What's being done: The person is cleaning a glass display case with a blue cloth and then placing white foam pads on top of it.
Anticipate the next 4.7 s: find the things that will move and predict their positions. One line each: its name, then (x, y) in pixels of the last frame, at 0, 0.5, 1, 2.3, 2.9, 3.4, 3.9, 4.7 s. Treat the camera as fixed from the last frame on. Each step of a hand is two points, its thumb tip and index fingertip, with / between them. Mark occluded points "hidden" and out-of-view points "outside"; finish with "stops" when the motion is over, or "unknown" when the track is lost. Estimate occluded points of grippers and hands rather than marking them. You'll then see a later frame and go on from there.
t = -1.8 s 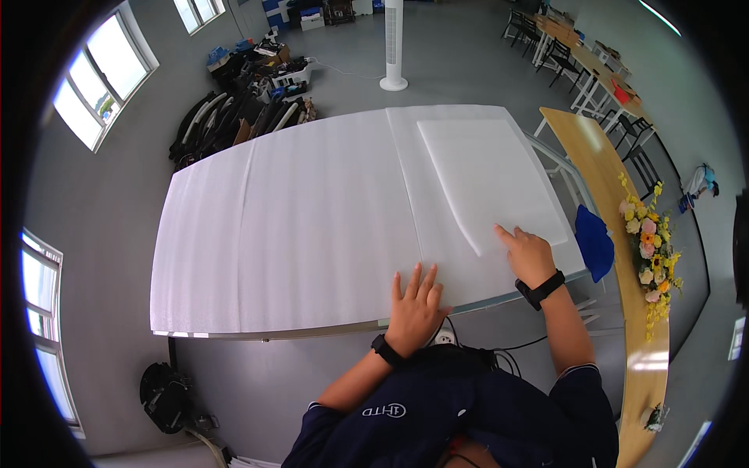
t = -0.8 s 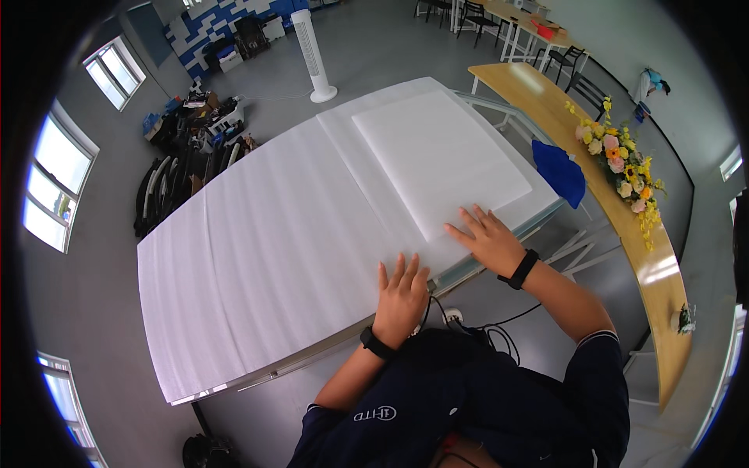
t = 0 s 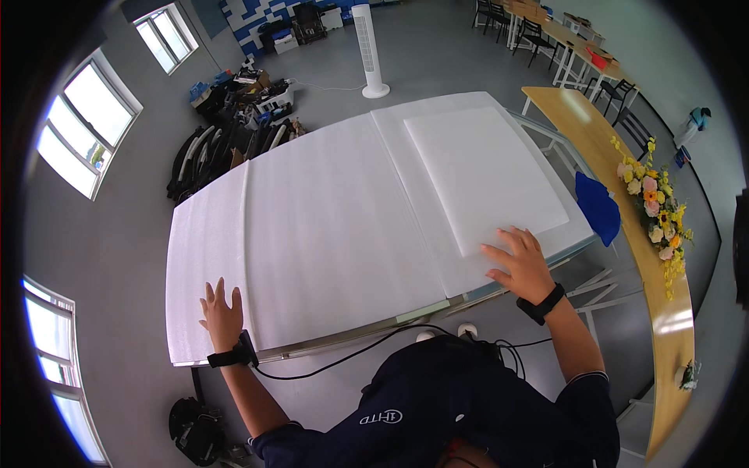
left hand: (236, 292)/(223, 282) (251, 310)/(236, 298) (246, 293)/(229, 272) (243, 222)/(226, 222) stops
right hand: (488, 275)/(487, 248) (493, 255)/(492, 245) (495, 254)/(493, 244) (498, 261)/(497, 248) stops

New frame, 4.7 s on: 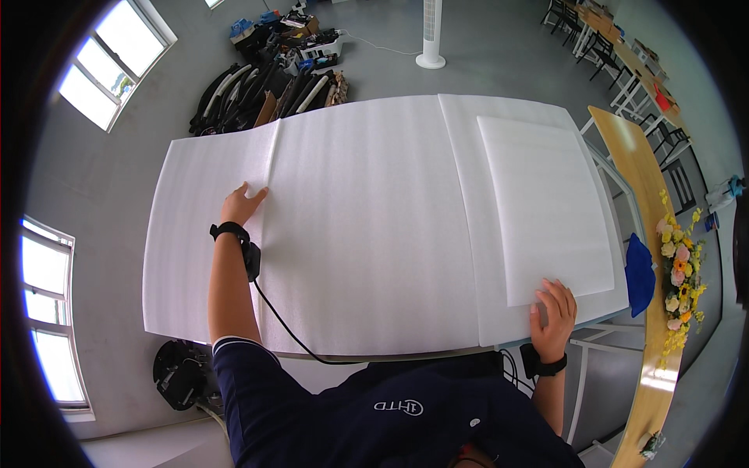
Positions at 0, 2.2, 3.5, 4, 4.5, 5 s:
left hand: (266, 191)/(245, 186) (187, 223)/(201, 225) (186, 223)/(200, 222) unknown

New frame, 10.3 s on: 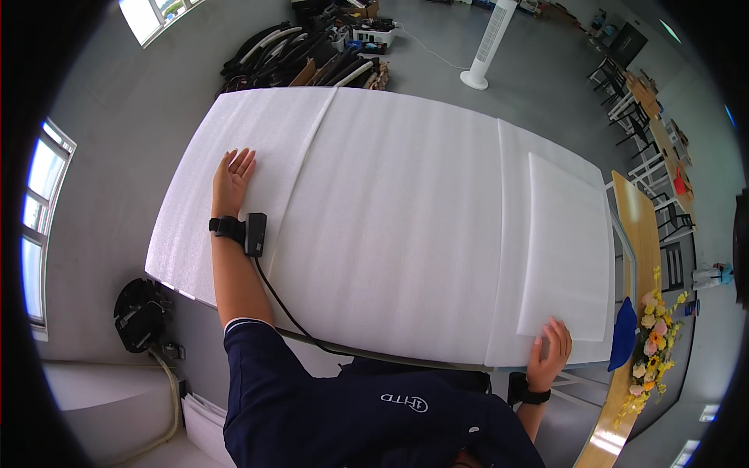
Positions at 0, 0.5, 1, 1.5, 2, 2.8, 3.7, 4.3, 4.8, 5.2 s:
small white foam pad: (566, 247) (566, 247) (566, 247) (566, 247) (566, 247) (566, 247) (566, 247) (566, 247) (566, 247) (611, 239)
left hand: (226, 153)/(238, 149) (227, 152)/(239, 149) (226, 152)/(239, 148) (226, 151)/(239, 147) (220, 154)/(234, 148) (220, 152)/(232, 148) (229, 152)/(232, 144) (243, 151)/(241, 140) (233, 145)/(237, 143) (219, 149)/(233, 147)
right hand: (542, 339)/(547, 330) (541, 340)/(547, 329) (542, 339)/(547, 329) (540, 341)/(546, 332) (534, 342)/(542, 333) (532, 340)/(540, 333) (531, 339)/(537, 333) (532, 334)/(538, 328) (633, 362)/(640, 345) (625, 320)/(635, 307)

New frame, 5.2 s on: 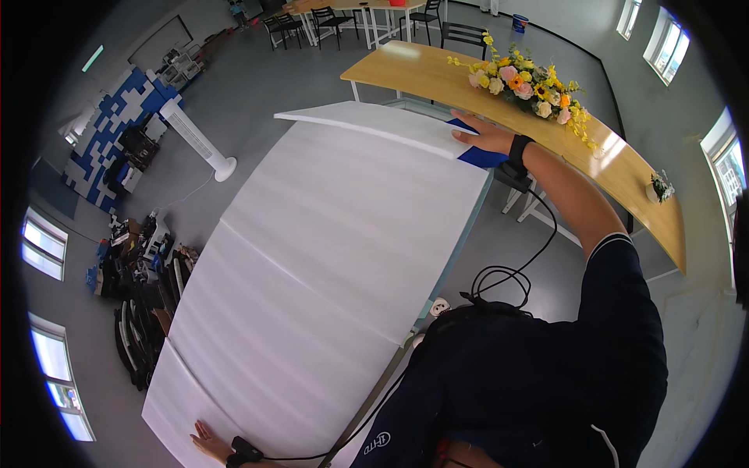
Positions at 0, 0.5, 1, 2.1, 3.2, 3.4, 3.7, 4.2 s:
small white foam pad: (374, 125) (375, 153) (387, 150) (392, 134) (445, 94) (387, 141) (373, 170) (372, 171)
left hand: (192, 439)/(195, 428) (194, 445)/(197, 433) (198, 449)/(200, 449) stops
right hand: (453, 140)/(449, 118) (436, 166)/(426, 142) (441, 151)/(438, 124) (450, 146)/(441, 122) (449, 147)/(435, 121) (439, 151)/(416, 140) (436, 156)/(418, 147) (427, 157)/(418, 141)

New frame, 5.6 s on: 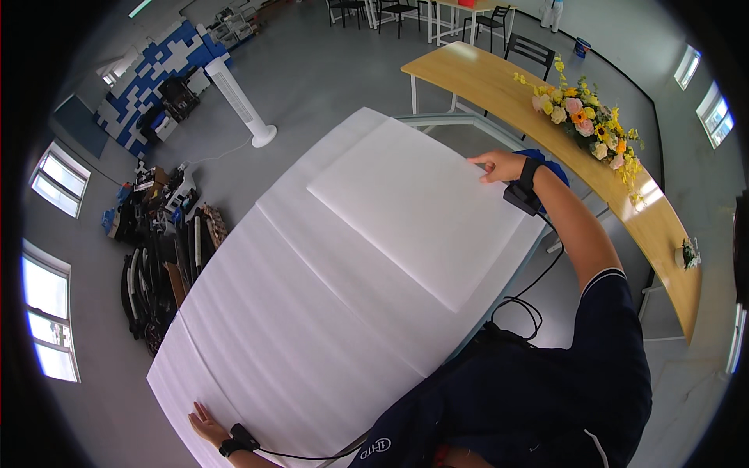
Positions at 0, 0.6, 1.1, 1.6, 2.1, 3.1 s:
small white foam pad: (421, 208) (422, 203) (425, 193) hidden hidden (323, 291)
large white foam sheet: (401, 225) (401, 230) (400, 237) (236, 382) (245, 368) (276, 361)
left hand: (190, 416)/(191, 411) (190, 414)/(191, 409) (192, 409)/(190, 406) (195, 404)/(193, 398) (193, 405)/(192, 400) (198, 396)/(197, 384)
right hand: (482, 183)/(468, 161) (485, 174)/(482, 162) (479, 162)/(479, 147) (596, 108)/(584, 24) (358, 179)/(348, 146) (367, 278)/(364, 250)

